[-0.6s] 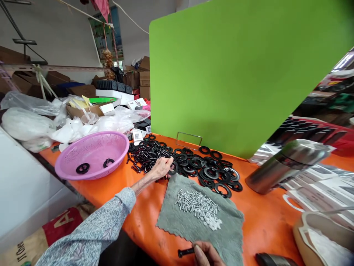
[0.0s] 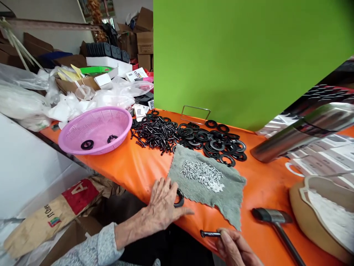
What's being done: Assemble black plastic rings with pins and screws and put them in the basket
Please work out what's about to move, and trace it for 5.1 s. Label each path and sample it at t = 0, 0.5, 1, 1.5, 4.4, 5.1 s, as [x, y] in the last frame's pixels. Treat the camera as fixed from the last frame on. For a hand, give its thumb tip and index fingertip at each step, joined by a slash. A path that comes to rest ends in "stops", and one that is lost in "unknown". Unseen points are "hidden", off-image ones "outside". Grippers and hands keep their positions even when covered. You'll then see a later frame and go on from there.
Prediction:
black plastic ring: [178, 198] [186, 206] [185, 202] [183, 210] [183, 211] [174, 200]
black plastic pin: hidden [207, 222] [191, 208] [200, 208] [181, 205] [172, 197]
left hand: [186, 203]/[177, 188] [188, 216]/[190, 201] [188, 210]/[191, 213] [187, 222]/[190, 201] [179, 206]/[182, 212] [173, 197]/[173, 201]

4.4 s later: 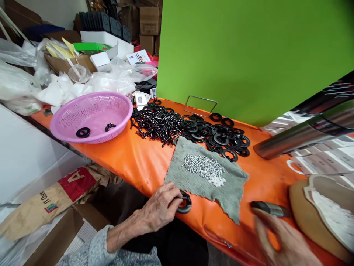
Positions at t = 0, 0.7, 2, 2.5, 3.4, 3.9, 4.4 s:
black plastic ring: [184, 203] [176, 193] [180, 224] [175, 212] [167, 206] [168, 212] [166, 211]
black plastic pin: [182, 197] [173, 190] hidden [174, 206] [164, 201] [161, 203] hidden
small silver screw: hidden hidden hidden hidden [189, 198] [175, 207] [162, 204]
left hand: [180, 199]/[182, 204] [175, 190]/[175, 194] [177, 223]/[179, 228] [176, 209]/[176, 214] [167, 199]/[167, 202] [166, 203]/[168, 206] [166, 205]/[170, 208]

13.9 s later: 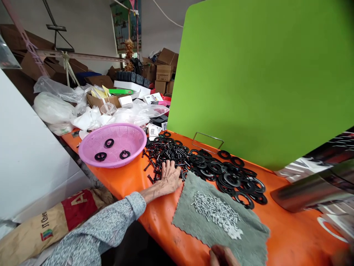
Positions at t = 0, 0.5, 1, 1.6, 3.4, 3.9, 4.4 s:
black plastic pin: hidden [189, 206] [187, 251] outside hidden outside [204, 249]
left hand: [179, 179]/[181, 173] [196, 203]/[193, 204] [196, 249]/[191, 244] outside/[191, 262] [203, 240]/[199, 241] [194, 260]/[201, 239] [198, 248]/[201, 252]

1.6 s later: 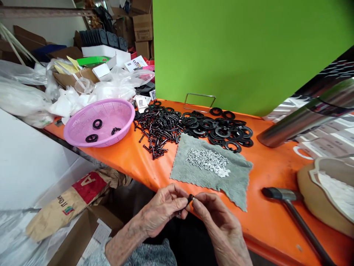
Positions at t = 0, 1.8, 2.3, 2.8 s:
black plastic pin: [186, 204] hidden [211, 201] [199, 190]
left hand: [193, 201]/[187, 200] [197, 184]/[194, 186] [191, 200]/[196, 184] [194, 190]/[196, 193]

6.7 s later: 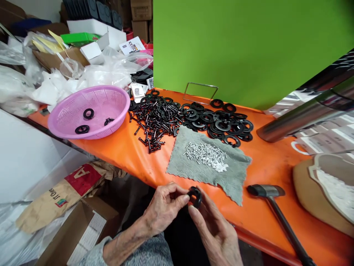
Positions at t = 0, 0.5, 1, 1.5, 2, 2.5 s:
black plastic pin: hidden hidden hidden [164, 184] [163, 188] [165, 192]
black plastic ring: [194, 197] [186, 212] [180, 194] [171, 195] [171, 201] [171, 203]
left hand: [193, 197]/[193, 199] [180, 205]/[184, 211] [180, 182]/[177, 188] [171, 182]/[167, 188] [170, 188]/[168, 193] [173, 192]/[171, 197]
right hand: [192, 210]/[195, 190] [186, 222]/[181, 202] [216, 177]/[210, 175] [200, 167]/[200, 171] [186, 201]/[189, 214] [181, 200]/[183, 208]

